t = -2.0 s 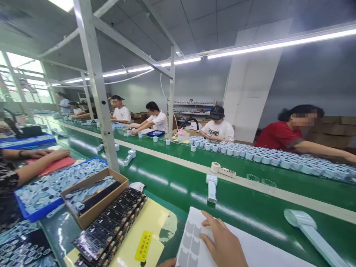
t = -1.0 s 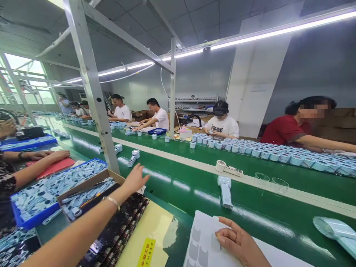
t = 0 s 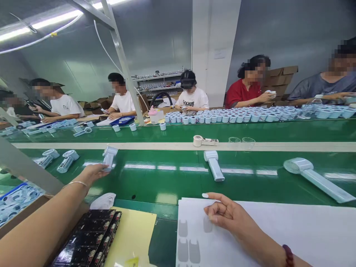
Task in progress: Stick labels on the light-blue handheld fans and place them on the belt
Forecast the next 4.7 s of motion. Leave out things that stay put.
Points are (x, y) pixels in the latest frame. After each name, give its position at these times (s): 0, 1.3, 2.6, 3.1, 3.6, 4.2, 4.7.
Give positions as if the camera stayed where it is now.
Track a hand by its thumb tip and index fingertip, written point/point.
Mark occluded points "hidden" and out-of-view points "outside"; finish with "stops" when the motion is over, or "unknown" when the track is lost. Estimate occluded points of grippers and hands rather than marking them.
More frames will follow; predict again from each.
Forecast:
light-blue handheld fan: (109, 158) hidden outside outside outside outside hidden
grey film sticker: (208, 224) hidden outside outside hidden hidden hidden

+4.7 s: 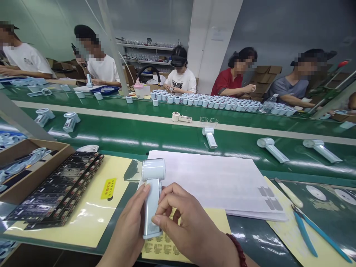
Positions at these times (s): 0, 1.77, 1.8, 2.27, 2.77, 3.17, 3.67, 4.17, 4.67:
light-blue handheld fan: (71, 122) (71, 122) (71, 122) (82, 117) (93, 112) (97, 103) (144, 184) (159, 196) (156, 195)
grey film sticker: hidden (149, 167) (149, 167) (149, 167) (150, 166) (151, 159) (157, 215) (157, 210) (155, 209)
right hand: (157, 222)/(158, 225) (157, 168)/(150, 161) (157, 168)/(150, 160) (159, 171)/(150, 162) (156, 172)/(150, 156) (153, 158)/(155, 143) (161, 209)/(167, 172) (161, 211)/(169, 177) (160, 208)/(168, 176)

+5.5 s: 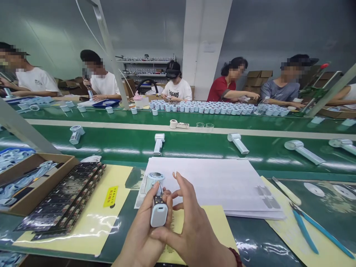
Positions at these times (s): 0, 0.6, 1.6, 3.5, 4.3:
light-blue handheld fan: (157, 200) (154, 215) (156, 215) (157, 204) (151, 188)
small clear printed label: hidden (179, 238) (179, 240) (157, 227) (150, 208)
left hand: (159, 187)/(163, 185) (171, 220)/(165, 209) (172, 220)/(167, 209) (152, 192)/(156, 189) (158, 209)/(159, 183)
right hand: (156, 234)/(175, 176) (185, 232)/(184, 240) (184, 235)/(183, 245) (161, 226)/(161, 232) (164, 188)/(167, 195)

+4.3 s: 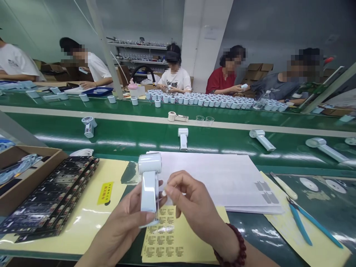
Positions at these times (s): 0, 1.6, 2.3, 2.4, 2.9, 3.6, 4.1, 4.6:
light-blue handheld fan: (150, 187) (142, 134) stops
light-blue handheld fan: (89, 126) (96, 124) (139, 171) (143, 181) (155, 194) (153, 195) (158, 201) (154, 219)
grey film sticker: hidden (151, 178) (159, 202) (158, 211) (156, 213) (154, 212) (157, 226) hidden
left hand: (158, 210)/(158, 180) (100, 117)/(102, 119) (143, 175)/(146, 170) (150, 179)/(151, 174) (159, 182)/(156, 180) (157, 184)/(154, 182) (163, 193)/(164, 186) (167, 224)/(165, 207)
right hand: (165, 188)/(167, 195) (154, 181)/(153, 164) (159, 194)/(165, 169) (161, 204)/(167, 176) (159, 213)/(166, 186) (160, 215)/(164, 188) (161, 213)/(176, 172) (184, 246)/(182, 252)

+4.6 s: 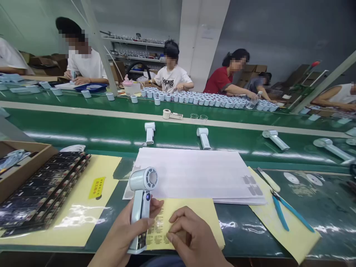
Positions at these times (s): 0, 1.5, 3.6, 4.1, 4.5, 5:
light-blue handheld fan: (141, 208) hidden (155, 131) stops
small clear printed label: (167, 239) (142, 212) hidden hidden hidden hidden
right hand: (172, 236)/(171, 241) (147, 209)/(145, 214) (193, 162)/(191, 151) (192, 164)/(191, 151) (194, 164)/(192, 151) (196, 166)/(194, 152)

